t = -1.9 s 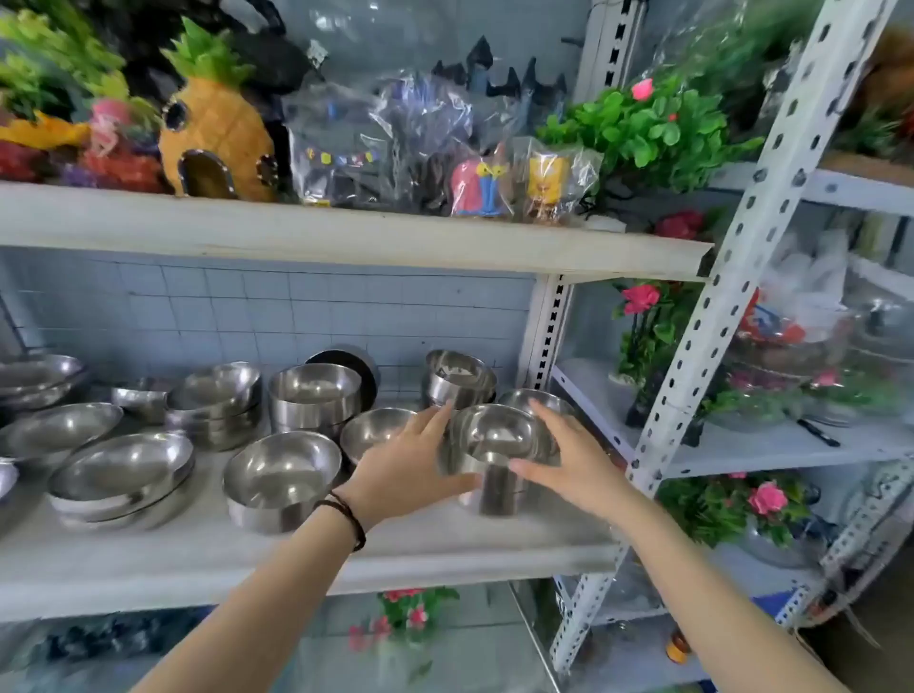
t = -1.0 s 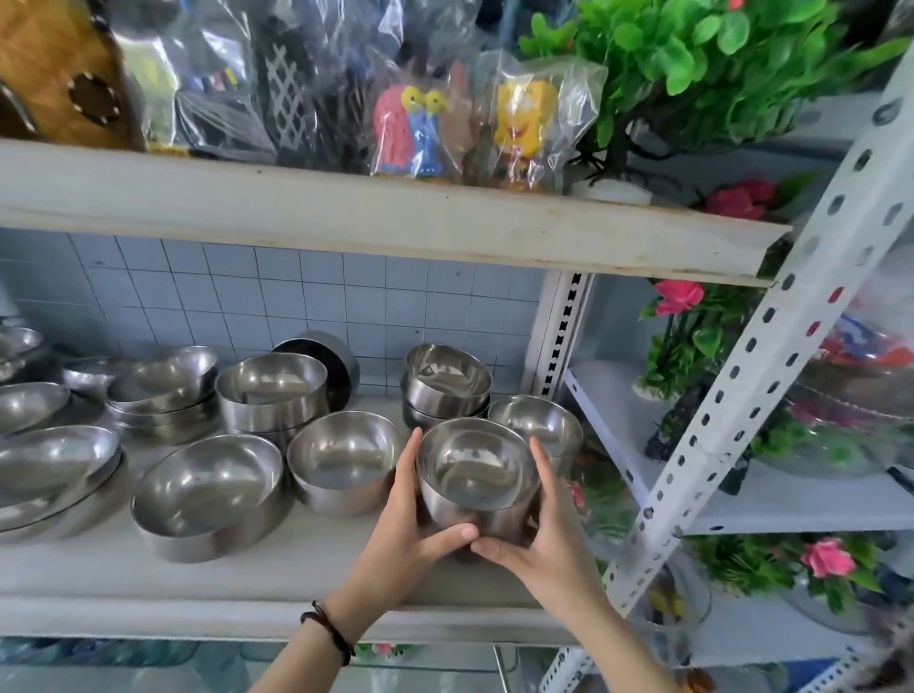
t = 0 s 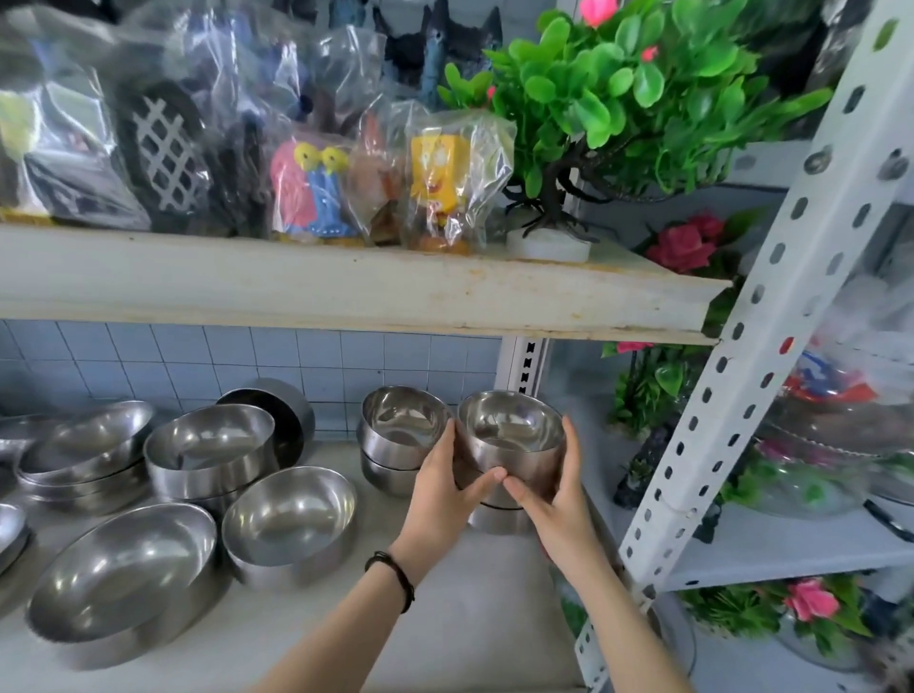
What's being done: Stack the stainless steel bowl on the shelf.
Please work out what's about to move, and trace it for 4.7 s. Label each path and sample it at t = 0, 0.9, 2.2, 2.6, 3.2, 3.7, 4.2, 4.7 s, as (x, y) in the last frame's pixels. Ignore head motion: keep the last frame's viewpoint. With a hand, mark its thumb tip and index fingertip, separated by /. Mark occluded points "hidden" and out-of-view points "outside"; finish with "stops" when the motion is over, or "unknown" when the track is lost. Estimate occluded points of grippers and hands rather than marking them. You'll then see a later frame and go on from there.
straight-sided steel bowl: (508, 437) (506, 443) (408, 357) (440, 364) stops
straight-sided steel bowl: (500, 512) (504, 505) (410, 405) (442, 414) stops
pair of straight-sided steel bowls: (401, 437) (401, 437) (401, 437) (431, 467) stops
straight-sided steel bowl: (124, 582) (124, 582) (124, 582) (124, 582) (124, 582) (124, 582) (124, 582) (93, 581)
left hand: (506, 472)/(460, 417) (502, 483)/(440, 422) (398, 403)/(349, 347) (424, 409)/(381, 353) (326, 493)/(296, 465) (76, 665)/(86, 570) (74, 637)/(70, 518) (44, 666)/(69, 530)
right hand: (499, 475)/(559, 411) (476, 527)/(568, 435) (386, 422)/(464, 343) (420, 429)/(494, 349) (458, 479)/(483, 445) (219, 608)/(263, 526) (63, 624)/(161, 523) (55, 651)/(171, 536)

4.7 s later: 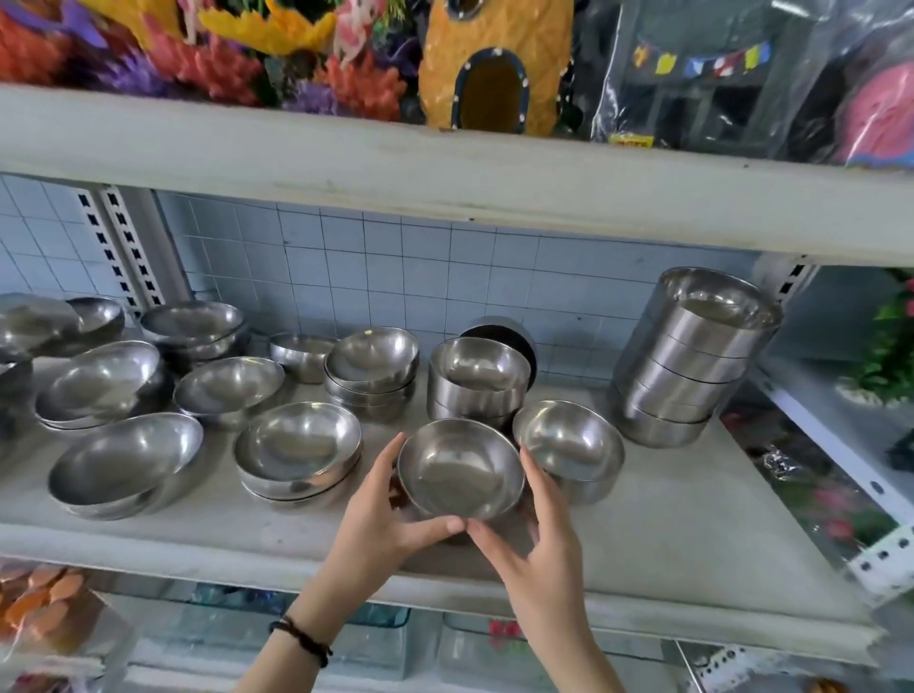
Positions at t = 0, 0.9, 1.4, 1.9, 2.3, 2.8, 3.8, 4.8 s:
straight-sided steel bowl: (460, 473) (584, 421) (584, 436) (494, 290) (482, 310) (485, 317) (484, 334) (484, 334)
straight-sided steel bowl: (570, 449) (570, 449) (575, 497) (489, 353) (481, 367) stops
straight-sided steel bowl: (503, 346) (503, 346) (503, 346) (503, 346) (503, 346) (503, 346) (545, 369) (571, 446)
left hand: (467, 532)/(411, 431) (616, 457)/(528, 391) (604, 499)/(525, 409) (502, 333)/(434, 270) (487, 346)/(431, 295) (497, 355)/(430, 305) (504, 380)/(428, 316) (573, 504)/(507, 395)
right hand: (465, 522)/(520, 445) (607, 461)/(648, 399) (583, 515)/(635, 419) (492, 344)/(546, 260) (478, 356)/(528, 287) (558, 326)/(566, 293) (552, 371)/(569, 343) (628, 437)/(610, 423)

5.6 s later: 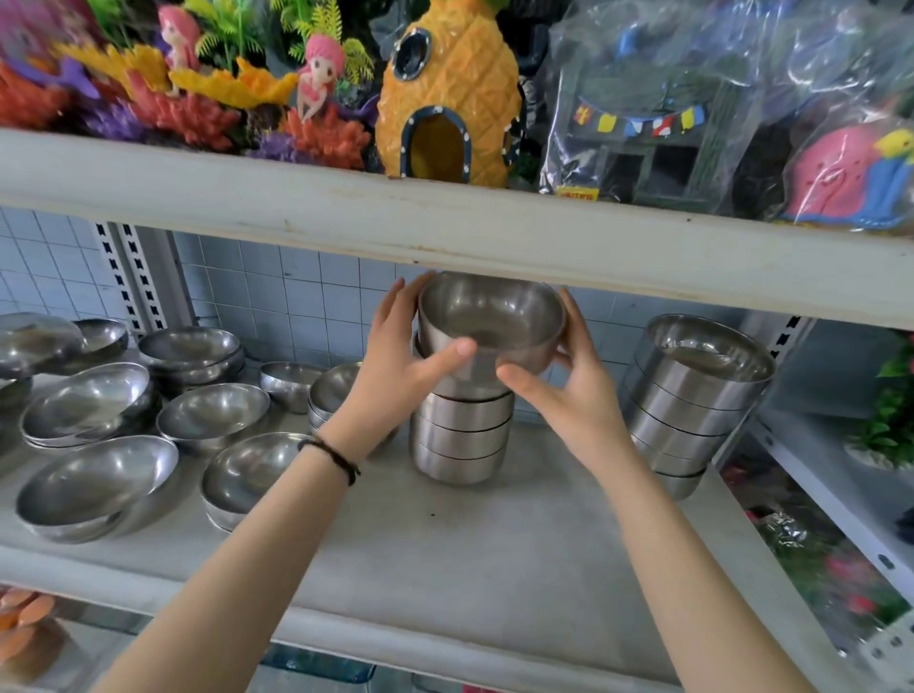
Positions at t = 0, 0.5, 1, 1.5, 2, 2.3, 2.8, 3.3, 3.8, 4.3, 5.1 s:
straight-sided steel bowl: (490, 326) (472, 327) stops
pair of shallow steel bowls: (251, 479) (251, 479) (251, 479) (251, 479) (251, 479) (251, 479) (258, 474) (312, 356) (339, 363) (338, 369) (325, 407)
stack of shallow steel bowls: (333, 394) (333, 394) (333, 394) (333, 394) (333, 394) (333, 394) (333, 394) (333, 394) (333, 394) (327, 415) (296, 469)
left hand: (478, 335)/(433, 275) (459, 336)/(419, 292) (436, 356)/(399, 313) (215, 540)/(215, 471) (110, 573)/(133, 461) (206, 500)/(198, 413) (245, 510)/(237, 428) (304, 371)/(292, 325) (323, 369)/(318, 335) (322, 376)/(324, 350) (314, 420)/(306, 379)
right hand: (494, 370)/(549, 285) (475, 356)/(518, 290) (487, 374)/(534, 316) (405, 524)/(427, 472) (186, 567)/(236, 474) (210, 508)/(281, 428) (212, 532)/(312, 438) (262, 385)/(386, 336) (314, 383)/(406, 344) (316, 399)/(399, 353) (295, 457)/(399, 386)

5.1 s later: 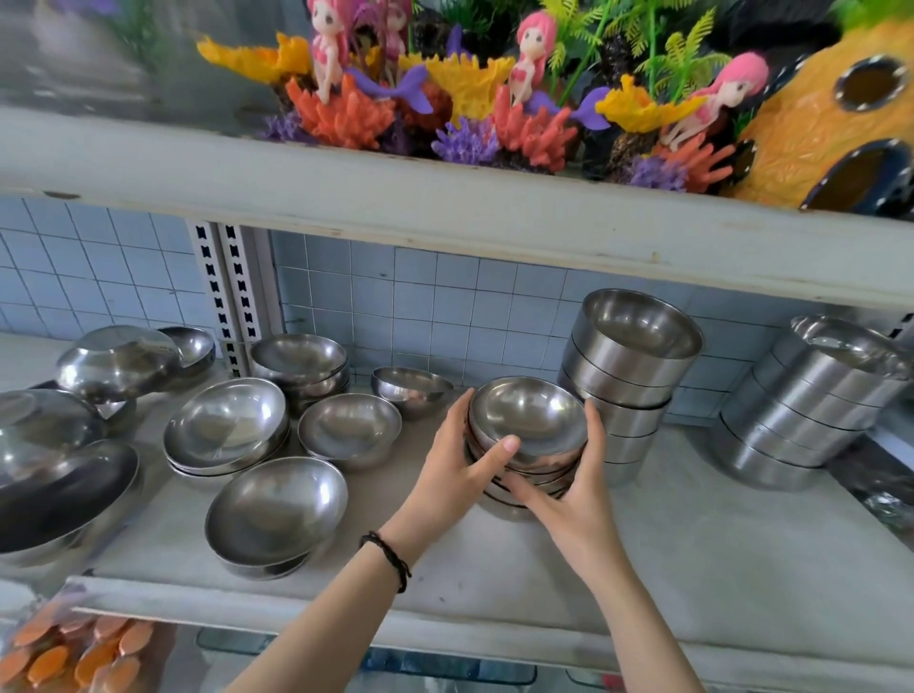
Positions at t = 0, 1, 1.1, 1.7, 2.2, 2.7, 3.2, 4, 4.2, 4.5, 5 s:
shallow steel bowl: (411, 390) (411, 390) (403, 384) (419, 388) (406, 345) (408, 304) (519, 364) (529, 401) stops
left hand: (519, 438)/(495, 395) (371, 397)/(365, 363) (385, 377)/(376, 359) (413, 372)/(384, 343) (393, 347)/(367, 305) (370, 307)/(359, 255) (489, 389)/(466, 315) (509, 445)/(479, 360) (497, 447)/(468, 360) (451, 454)/(444, 376) (215, 552)/(226, 463)
right hand: (500, 476)/(578, 397) (371, 405)/(404, 346) (376, 385)/(417, 342) (388, 393)/(459, 364) (378, 355)/(451, 323) (362, 313)/(453, 258) (499, 390)/(578, 320) (519, 440)/(577, 375) (537, 440)/(584, 378) (529, 449)/(553, 392) (327, 539)/(365, 449)

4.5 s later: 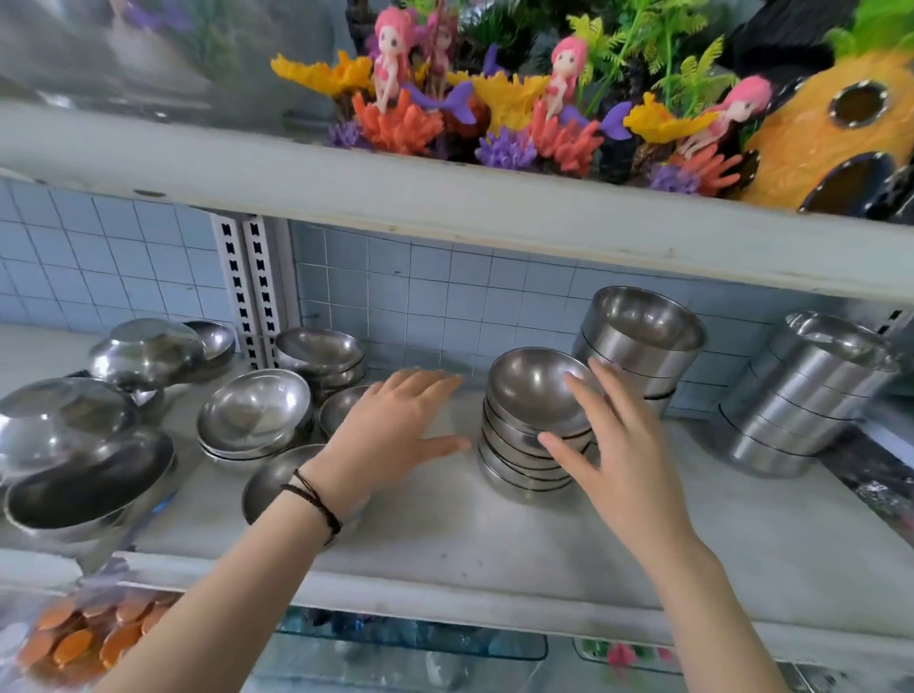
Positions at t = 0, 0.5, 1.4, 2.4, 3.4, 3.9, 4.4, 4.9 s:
shallow steel bowl: (283, 489) (283, 489) (283, 489) (247, 397) (243, 401) (254, 378) (346, 372) (363, 379)
pair of shallow steel bowls: (256, 416) (256, 416) (256, 416) (256, 416) (255, 453) (263, 436) (352, 422) (363, 424)
shallow steel bowl: (343, 410) (343, 410) (343, 410) (343, 410) (343, 410) (343, 410) (343, 410) (346, 437)
left hand: (472, 438)/(463, 366) (259, 525)/(263, 446) (269, 539)/(253, 446) (214, 450)/(210, 354) (225, 466)/(221, 356) (231, 447)/(238, 342) (327, 431)/(328, 343) (355, 454)/(323, 363)
right hand: (546, 432)/(566, 380) (364, 512)/(394, 432) (283, 503)/(356, 429) (220, 465)/(314, 353) (223, 475)/(272, 349) (234, 454)/(296, 322) (330, 442)/(381, 331) (336, 448)/(408, 352)

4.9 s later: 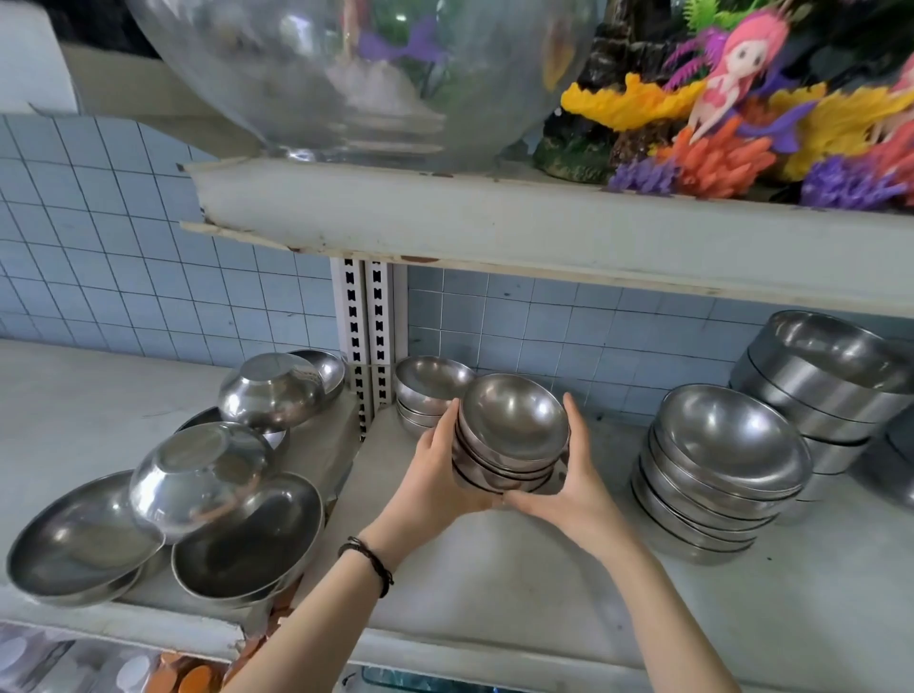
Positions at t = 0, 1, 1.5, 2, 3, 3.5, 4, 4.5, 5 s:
shallow steel bowl: (513, 421) (455, 302) (441, 329) stops
pair of shallow steel bowls: (507, 469) (452, 346) (441, 367) stops
shallow steel bowl: (501, 487) (450, 368) (440, 386) stops
shallow steel bowl: (201, 476) (201, 476) (201, 476) (201, 476) (201, 476) (201, 476) (196, 471) (215, 472) (151, 437)
left hand: (508, 505)/(458, 401) (452, 382)/(404, 286) (439, 404)/(392, 318) (397, 430)/(376, 394) outside/(104, 565) (37, 622)/(69, 493) (101, 515)/(140, 415) (153, 524)/(156, 428) (3, 446)/(46, 374)
right hand: (495, 501)/(563, 392) (438, 380)/(503, 278) (431, 400)/(484, 312) (489, 392)/(508, 348) (184, 662)/(262, 530) (88, 612)/(183, 481) (107, 529)/(205, 418) (154, 539)/(199, 433) (99, 422)/(159, 381)

